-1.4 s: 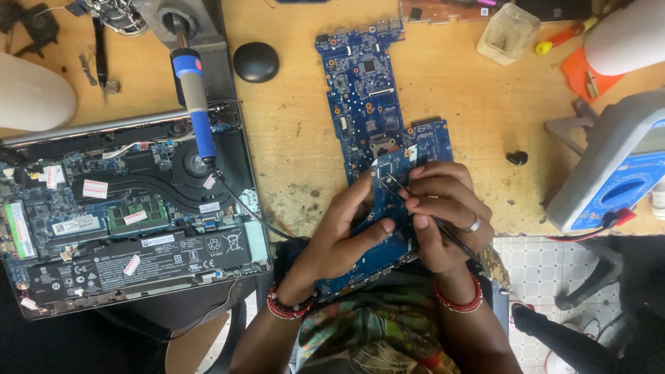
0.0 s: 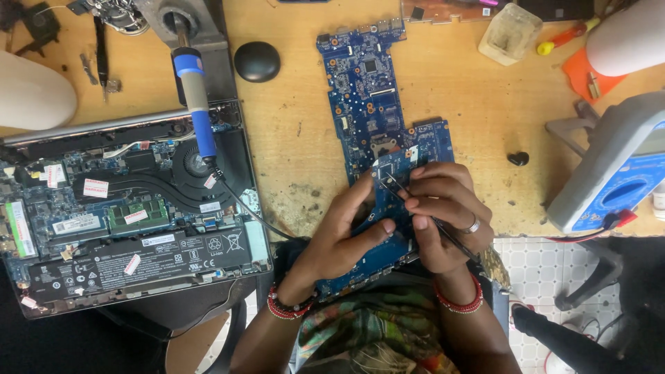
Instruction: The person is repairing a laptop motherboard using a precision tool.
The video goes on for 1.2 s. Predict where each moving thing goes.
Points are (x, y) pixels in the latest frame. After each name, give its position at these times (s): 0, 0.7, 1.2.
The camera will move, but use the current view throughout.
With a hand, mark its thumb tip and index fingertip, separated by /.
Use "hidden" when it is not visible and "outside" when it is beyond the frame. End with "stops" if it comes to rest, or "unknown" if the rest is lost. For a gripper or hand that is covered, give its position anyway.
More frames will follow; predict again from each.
left hand: (382, 222)/(381, 162) (388, 223)/(381, 158) (394, 225)/(398, 169)

